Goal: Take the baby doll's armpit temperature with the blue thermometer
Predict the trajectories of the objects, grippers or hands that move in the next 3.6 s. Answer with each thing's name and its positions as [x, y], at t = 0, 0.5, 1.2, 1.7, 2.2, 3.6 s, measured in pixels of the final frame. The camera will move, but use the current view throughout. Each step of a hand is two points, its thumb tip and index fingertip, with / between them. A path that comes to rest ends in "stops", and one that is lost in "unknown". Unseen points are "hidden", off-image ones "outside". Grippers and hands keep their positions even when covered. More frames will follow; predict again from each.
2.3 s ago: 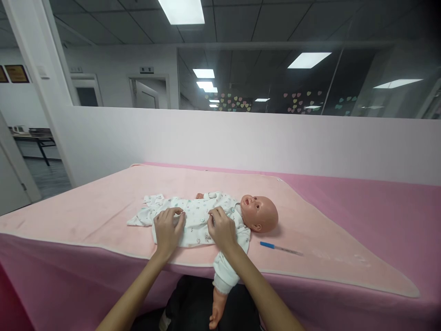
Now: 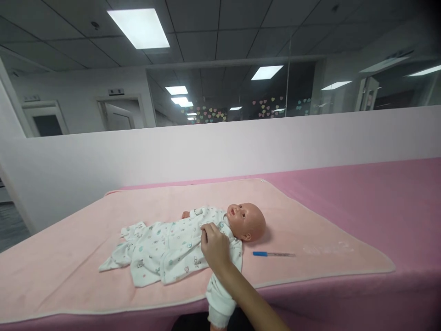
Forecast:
blue-tipped thermometer: [273, 254] [273, 254] [282, 246] [275, 250] hidden [237, 218]
right hand: [206, 231]/[201, 231] [251, 244]/[244, 241] [287, 236]/[286, 243] [268, 239]/[274, 259] unknown

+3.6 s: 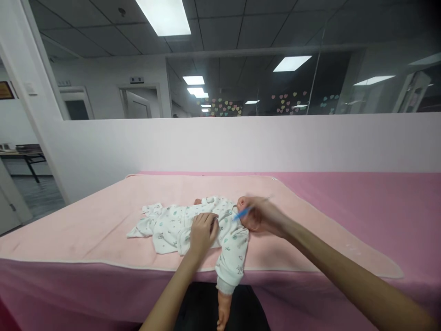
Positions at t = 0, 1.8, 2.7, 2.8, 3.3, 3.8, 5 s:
blue-tipped thermometer: [251, 208] [275, 244] stops
left hand: [216, 223]/[219, 222] [230, 218]/[232, 217] [227, 217]/[231, 214] [226, 216]/[229, 213] [228, 217]/[229, 213] [227, 216]/[228, 214] [215, 220]/[218, 220]
right hand: [255, 193]/[256, 215] [274, 229]/[272, 223] [233, 218]/[227, 211] [232, 217]/[227, 210] [234, 216]/[229, 212] [234, 216]/[229, 211] [221, 221]/[218, 220]

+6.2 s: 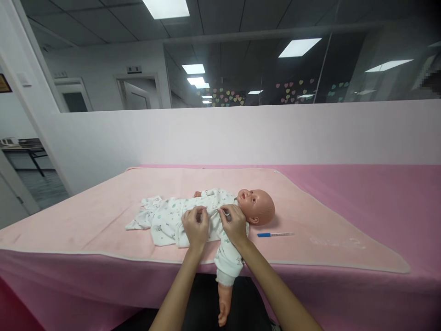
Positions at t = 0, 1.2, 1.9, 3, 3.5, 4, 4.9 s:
blue-tipped thermometer: [275, 234] [275, 234] [275, 234] [277, 235] [277, 235] [279, 214] hidden
left hand: [204, 211]/[206, 211] [200, 220]/[201, 218] [200, 217]/[201, 217] [223, 200]/[225, 200] [226, 210]/[228, 209] [211, 185]/[210, 186] [212, 188]/[215, 183]
right hand: [221, 210]/[219, 212] [221, 210]/[220, 211] [221, 209]/[220, 211] [286, 236]/[281, 235] [292, 233]/[287, 234] [301, 216]/[297, 218] [217, 182]/[219, 179]

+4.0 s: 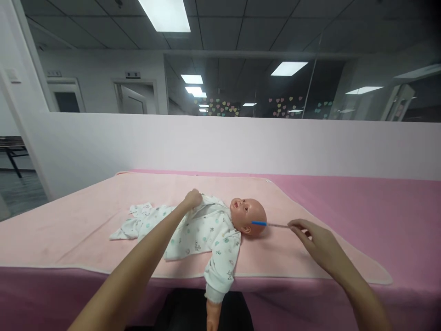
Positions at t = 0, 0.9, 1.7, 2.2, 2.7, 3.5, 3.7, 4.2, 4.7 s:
left hand: [205, 193]/[204, 193] [206, 196]/[210, 191] [200, 200]/[202, 201] [203, 198]/[199, 203] stops
right hand: [293, 227]/[289, 228] [211, 190]/[214, 187] [243, 203]/[239, 202] [255, 199]/[242, 203] [258, 200]/[246, 202] [257, 202]/[243, 203] [258, 202]/[245, 202] stops

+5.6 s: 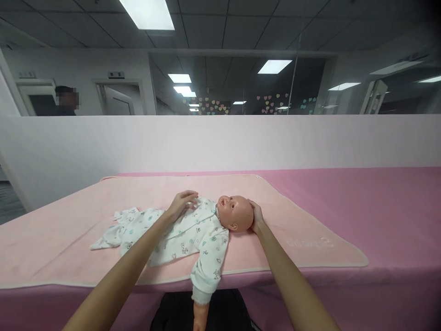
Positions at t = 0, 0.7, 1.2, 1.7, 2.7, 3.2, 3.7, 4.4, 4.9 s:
blue-tipped thermometer: hidden hidden [206, 196] [210, 194] [257, 246] stops
right hand: [247, 200]/[234, 200] [216, 191]/[213, 196] [215, 195]/[210, 197] [233, 192]/[230, 194] [207, 218]/[205, 214] [213, 215]/[205, 211] [212, 215]/[207, 212] [211, 213]/[210, 211] [207, 216]/[204, 213]

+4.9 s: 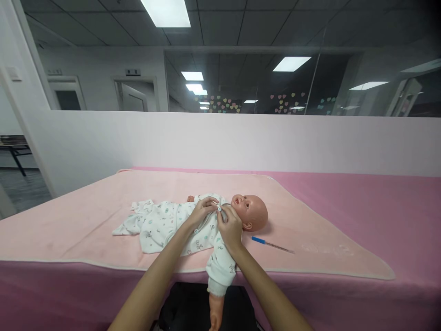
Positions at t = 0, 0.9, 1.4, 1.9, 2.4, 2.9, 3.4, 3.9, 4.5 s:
left hand: [218, 208]/[219, 204] [204, 216]/[206, 209] [197, 220]/[204, 215] [200, 219]/[205, 217] [202, 220]/[203, 216] [203, 218]/[204, 217] [204, 217]/[205, 217] [204, 219]/[206, 219] [204, 222]/[206, 221]
right hand: [221, 212]/[218, 209] [224, 210]/[222, 205] [205, 217]/[205, 220] [210, 219]/[205, 218] stops

